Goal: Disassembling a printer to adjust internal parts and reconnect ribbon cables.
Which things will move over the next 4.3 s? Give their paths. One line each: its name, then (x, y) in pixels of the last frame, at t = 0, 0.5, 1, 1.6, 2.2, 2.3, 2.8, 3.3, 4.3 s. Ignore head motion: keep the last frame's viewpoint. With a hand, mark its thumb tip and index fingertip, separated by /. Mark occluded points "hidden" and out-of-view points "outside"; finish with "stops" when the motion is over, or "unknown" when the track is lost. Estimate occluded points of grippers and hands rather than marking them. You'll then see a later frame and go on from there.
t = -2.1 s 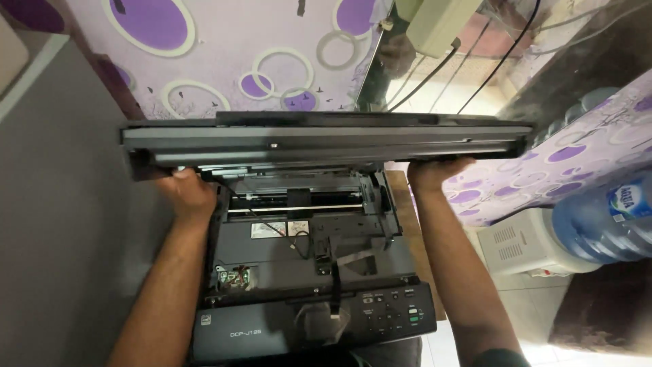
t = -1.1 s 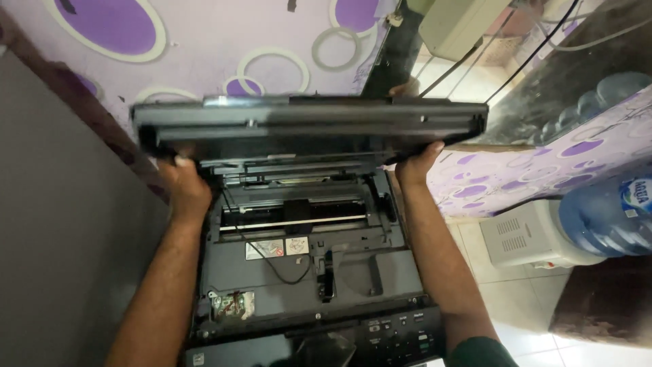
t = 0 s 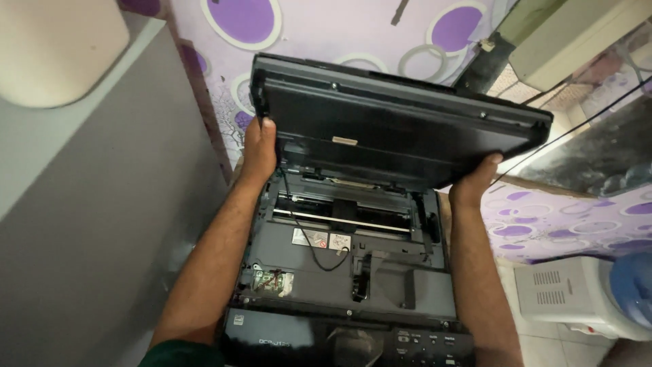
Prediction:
black printer scanner lid: (389, 127) (380, 117) (386, 113) (357, 136) stops
thin black printer cable: (306, 239) (306, 239) (306, 239) (306, 239) (298, 242) (291, 239) (276, 249) (264, 250) (265, 255)
left hand: (267, 121)/(280, 105) (275, 125)/(279, 113) (284, 139)/(278, 129) (233, 266)/(230, 234) (309, 355)/(294, 312) (301, 356)/(290, 315) (271, 209)/(265, 195) (252, 212)/(259, 194) (247, 233)/(257, 203)
right hand: (501, 152)/(486, 136) (472, 144)/(463, 144) (458, 168)/(459, 156) (474, 250)/(474, 228) (308, 300)/(286, 276) (309, 298)/(289, 281) (289, 290)/(286, 289) (297, 286)/(286, 292) (293, 268)/(285, 267)

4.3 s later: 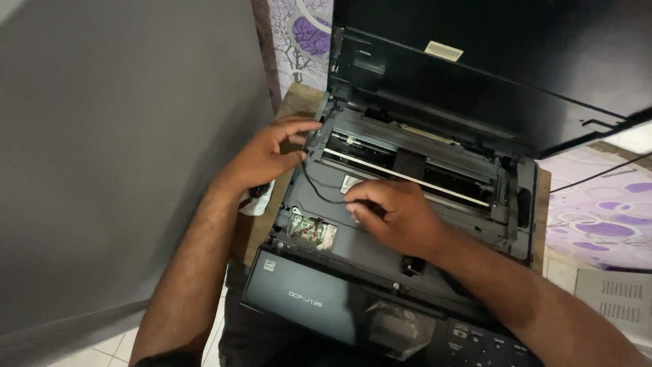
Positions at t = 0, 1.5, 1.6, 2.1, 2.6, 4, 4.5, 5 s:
thin black printer cable: (314, 188) (295, 187) (289, 188) (286, 188) (291, 187) (287, 187) stops
left hand: (305, 157)/(322, 126) (281, 227)/(296, 210) (276, 224)/(286, 217) (263, 218)/(274, 204) (278, 226)/(281, 209) (274, 226)/(278, 213) (274, 228)/(275, 199) (275, 227)/(276, 199)
right hand: (352, 207)/(344, 203) (312, 218)/(312, 221) (307, 222)/(307, 225) (293, 216)/(290, 216) (290, 214)/(286, 210) (296, 209)/(302, 219) (279, 228)/(288, 232) (324, 236)/(310, 217)

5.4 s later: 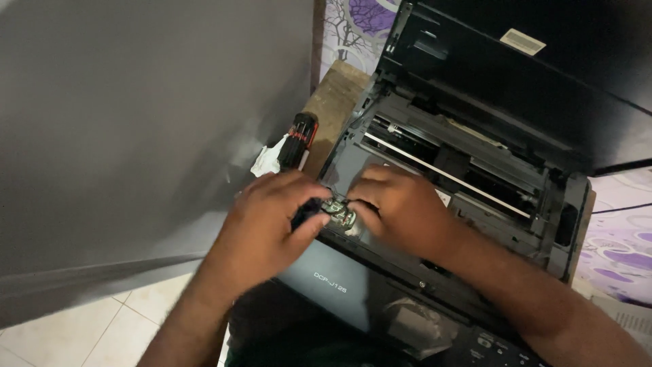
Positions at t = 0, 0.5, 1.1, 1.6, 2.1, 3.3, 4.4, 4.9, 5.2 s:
left hand: (324, 220)/(329, 198) (334, 219)/(335, 215) (338, 213)/(336, 219) (339, 213)/(343, 210) (312, 202)/(324, 183) (302, 208)/(320, 210) stops
right hand: (351, 208)/(354, 205) (344, 218)/(341, 221) (349, 218)/(350, 218) (350, 217)/(348, 215) (340, 224)/(342, 220) (346, 222)/(347, 223) (343, 224)/(343, 219) (341, 221)/(331, 214) (342, 214)/(338, 213)

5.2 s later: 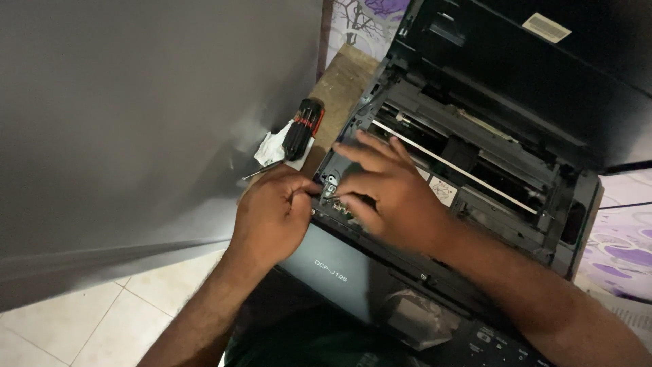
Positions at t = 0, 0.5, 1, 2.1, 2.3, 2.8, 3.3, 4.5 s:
thin black printer cable: (325, 169) (325, 167) (331, 161) (335, 159) (333, 157) (335, 156) (335, 152) (328, 169)
left hand: (301, 192)/(317, 194) (318, 197)/(325, 192) (326, 195)/(329, 192) (327, 193)/(337, 190) (322, 193)/(335, 191) (324, 198)/(333, 197) (319, 198)/(333, 204) (322, 204)/(330, 157)
right hand: (342, 200)/(339, 199) (367, 199)/(336, 193) (377, 198)/(341, 189) (369, 201)/(357, 192) (369, 208)/(358, 200) (360, 211)/(358, 206) (352, 213)/(354, 202) (351, 211)/(359, 203)

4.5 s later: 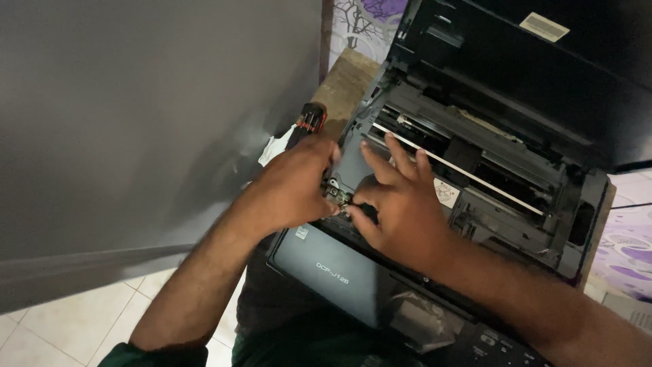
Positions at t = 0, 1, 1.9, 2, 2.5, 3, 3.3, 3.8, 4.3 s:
thin black printer cable: (331, 171) (328, 168) (333, 162) (332, 162) (330, 161) (335, 160) (333, 159) (337, 166) (340, 160)
left hand: (326, 206)/(332, 159) (324, 207)/(331, 151) (331, 210)/(338, 205) (330, 208)/(336, 207) (329, 207)/(330, 210) (329, 203)/(326, 213) (338, 196)/(332, 198) (332, 201)/(331, 196) (335, 194)/(341, 190)
right hand: (354, 213)/(362, 205) (362, 215)/(361, 208) (363, 207)/(358, 202) (360, 202)/(355, 200) (351, 196)/(352, 197) (370, 203)/(369, 202) (379, 183)/(370, 179) (386, 183)/(383, 172) (382, 189)/(380, 172)

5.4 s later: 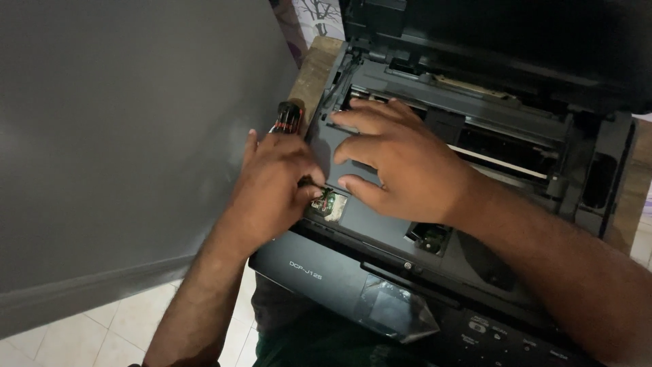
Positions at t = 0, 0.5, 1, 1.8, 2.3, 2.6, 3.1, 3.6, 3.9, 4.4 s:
left hand: (313, 195)/(318, 185) (305, 189)/(304, 160) (296, 189)/(294, 155) (297, 189)/(290, 158) (297, 191)/(290, 154) (297, 192)/(293, 155) (299, 190)/(298, 161) (295, 193)/(293, 165) (306, 203)/(287, 158) (313, 197)/(300, 162)
right hand: (351, 185)/(344, 166) (354, 192)/(333, 181) (355, 199)/(328, 190) (338, 223)/(325, 195) (335, 236)/(318, 198) (333, 238)/(319, 199) (325, 249)/(327, 194) (337, 238)/(312, 171) (354, 223)/(326, 154) (502, 210)/(496, 172)

